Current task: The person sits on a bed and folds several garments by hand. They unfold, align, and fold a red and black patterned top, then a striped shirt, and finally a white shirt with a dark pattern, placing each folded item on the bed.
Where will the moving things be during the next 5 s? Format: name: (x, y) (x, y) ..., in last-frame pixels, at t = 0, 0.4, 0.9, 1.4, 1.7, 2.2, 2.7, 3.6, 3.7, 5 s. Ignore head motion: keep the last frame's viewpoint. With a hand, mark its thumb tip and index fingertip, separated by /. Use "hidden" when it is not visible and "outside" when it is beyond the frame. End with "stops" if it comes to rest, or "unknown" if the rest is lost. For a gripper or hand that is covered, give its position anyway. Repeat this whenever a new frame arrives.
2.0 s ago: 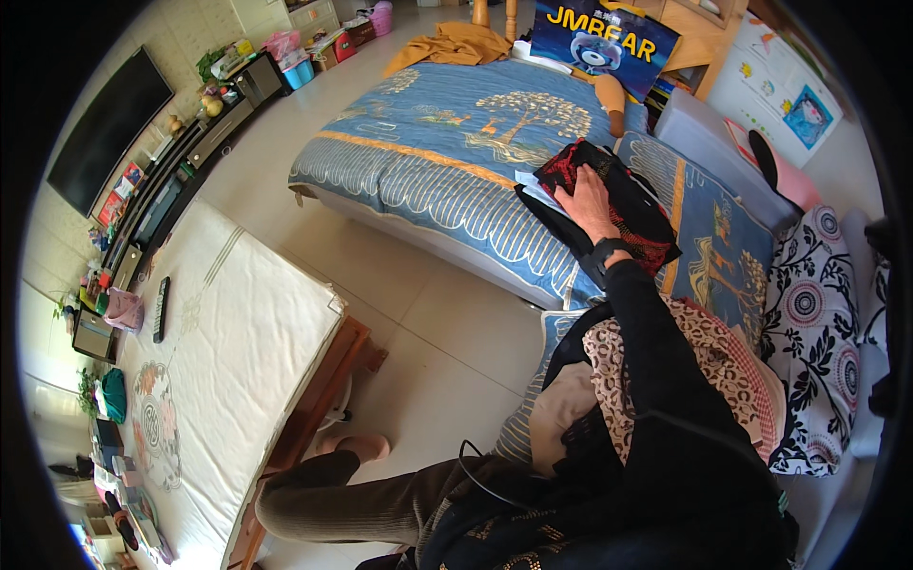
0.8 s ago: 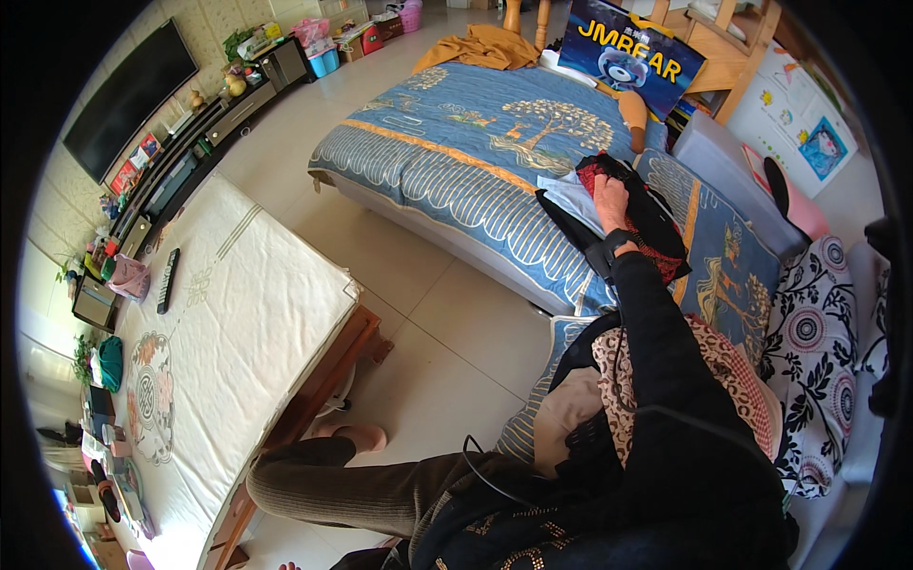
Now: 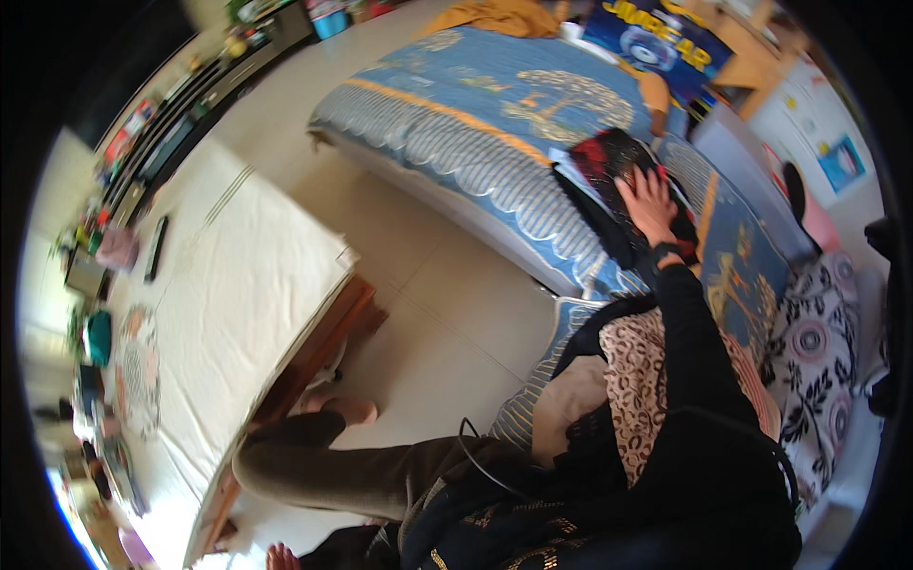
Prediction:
left hand: (266, 553)/(269, 540) outside outside outside outside outside outside outside outside outside
right hand: (620, 182)/(638, 167) (567, 192)/(572, 159) (287, 347)/(277, 338) (288, 544)/(287, 551) (280, 550)/(282, 557) (279, 545)/(280, 551) (288, 558)/(289, 563) (272, 553)/(276, 555) (270, 551)/(274, 553) (253, 534)/(261, 534)

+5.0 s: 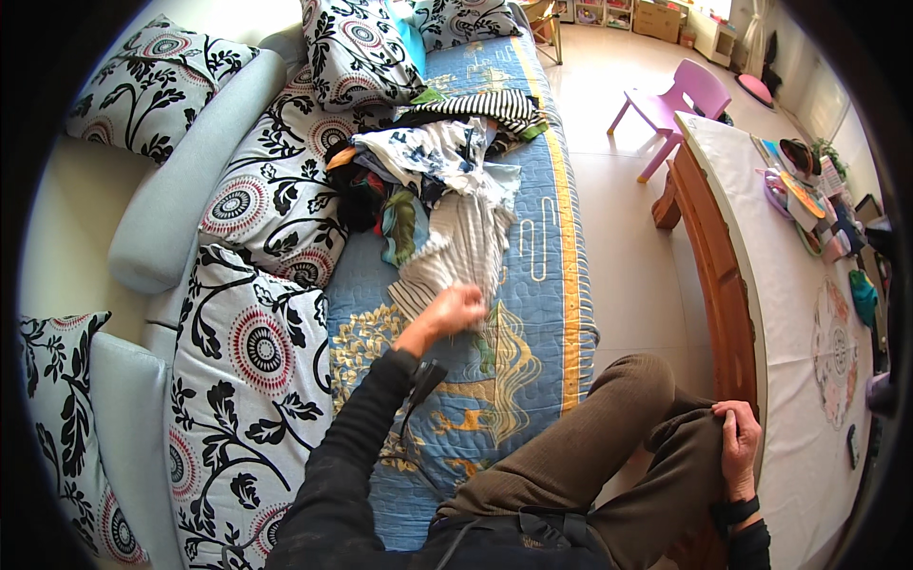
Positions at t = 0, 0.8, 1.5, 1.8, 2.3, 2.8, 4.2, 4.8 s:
white sleeveless shirt with thin dark stripes: (456, 256) (484, 336) (564, 358) (567, 341) (605, 294) (687, 308) (522, 147) (622, 100)
left hand: (483, 313)/(477, 311) (449, 282)/(450, 277) (441, 220)/(475, 204) (388, 170)/(411, 168) (302, 139)/(326, 120) (387, 224)/(391, 213) unknown
right hand: (731, 412)/(722, 413) (732, 410)/(722, 410) (576, 343)/(590, 263) (624, 256)/(619, 239) (830, 176)/(822, 151) unknown

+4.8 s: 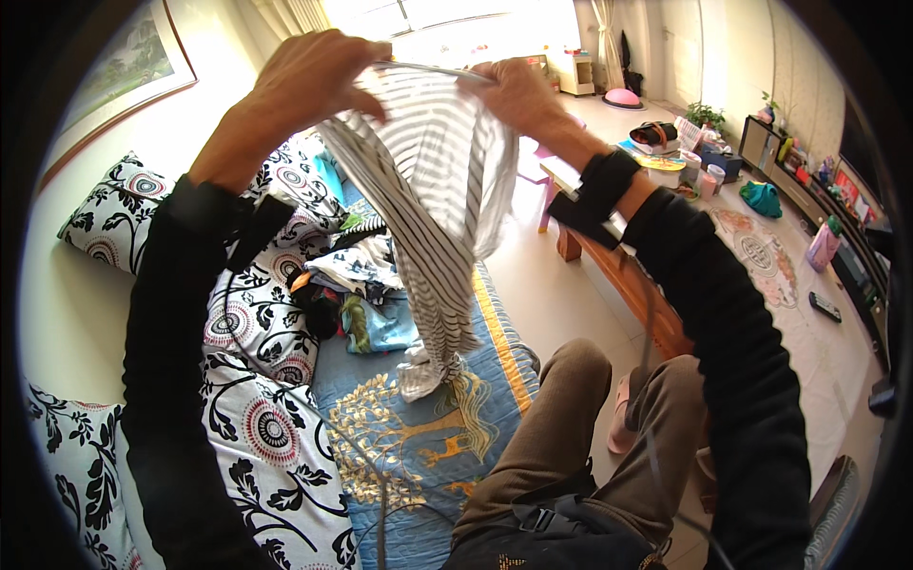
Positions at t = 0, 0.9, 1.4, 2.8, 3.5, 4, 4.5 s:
white sleeveless shirt with thin dark stripes: (432, 185) (437, 127) (475, 180) (500, 282) (508, 215) (465, 189) (471, 170)
left hand: (371, 106)/(375, 66) (217, 94)/(221, 96) (237, 157)/(227, 145) (413, 187)/(401, 173) (280, 204)/(284, 210) (251, 144)/(266, 141) (224, 83)/(220, 94)
right hand: (453, 81)/(462, 82) outside outside (572, 219)/(570, 198) (706, 69)/(691, 50) (687, 55)/(676, 59) (692, 6)/(717, 16)

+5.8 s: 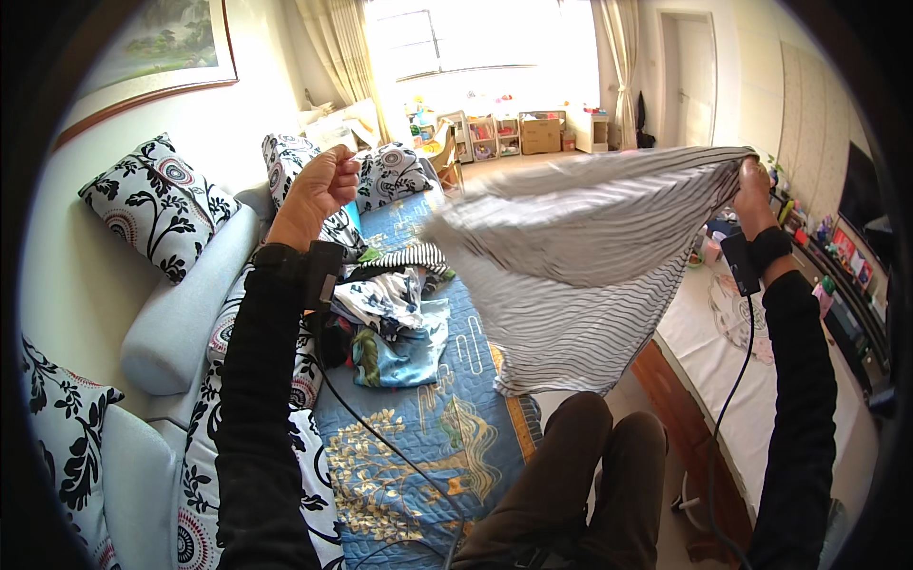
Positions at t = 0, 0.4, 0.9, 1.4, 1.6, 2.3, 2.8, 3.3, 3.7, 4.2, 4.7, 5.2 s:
white sleeveless shirt with thin dark stripes: (585, 256) (660, 239) (662, 264) (643, 257) (624, 256) (592, 270) (585, 253) (576, 266) (563, 256) (533, 253) (433, 161) (417, 418)
left hand: (352, 148)/(343, 157) (474, 229)/(467, 238) (621, 390)/(585, 361) (480, 306)/(482, 299) (429, 277)/(433, 270) (338, 190)/(342, 194) (346, 174)/(345, 179) (330, 176)/(333, 181) (308, 148)/(320, 143) (317, 143)/(325, 141) (181, 104)/(186, 91) (93, 476)/(90, 439)
right hand: (733, 149)/(733, 151) (636, 78)/(649, 78) unknown

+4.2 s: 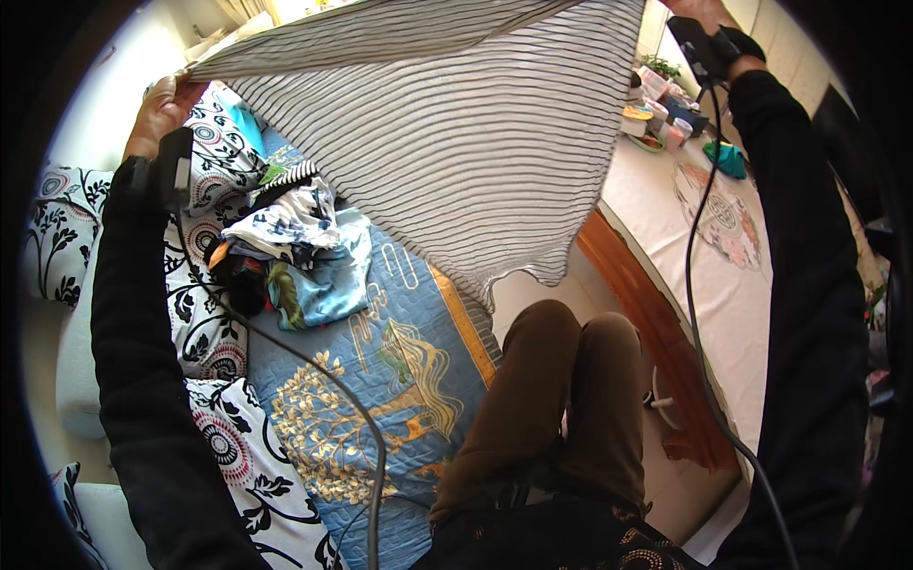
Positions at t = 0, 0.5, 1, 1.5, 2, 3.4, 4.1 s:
white sleeveless shirt with thin dark stripes: (464, 135) (316, 41) (317, 555) (406, 420) (425, 436) (440, 507) (383, 423)

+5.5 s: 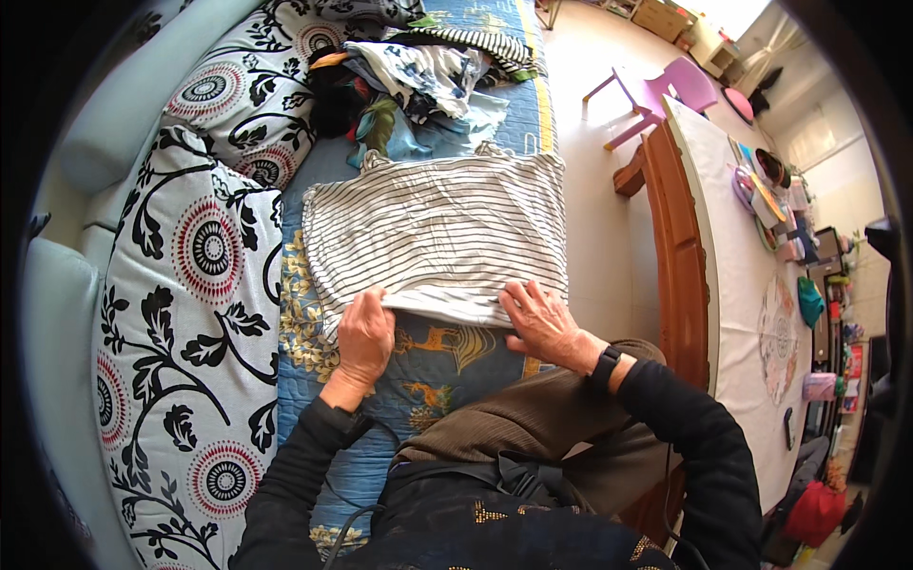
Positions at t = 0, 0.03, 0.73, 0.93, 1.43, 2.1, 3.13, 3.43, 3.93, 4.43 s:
white sleeveless shirt with thin dark stripes: (439, 239) (439, 237) (460, 173) (458, 123) (479, 99) (458, 216) (460, 246) (475, 277) (440, 277) (439, 274)
left hand: (381, 308)/(380, 291) (379, 299)/(378, 282) (296, 184)/(306, 174) (255, 126)/(261, 115) (200, 55)/(215, 42) (282, 78)/(287, 75) (366, 111)/(369, 119) (488, 155)/(480, 165) (485, 188)/(488, 191) (491, 211)/(495, 194)
right hand: (515, 333)/(508, 299) (514, 327)/(509, 297) (618, 150)/(608, 135) (647, 82)/(636, 65) (745, 80)/(732, 65) (664, 158)/(658, 160) (576, 159)/(571, 166) (506, 154)/(505, 162) (515, 200)/(519, 195) (502, 209)/(510, 209)

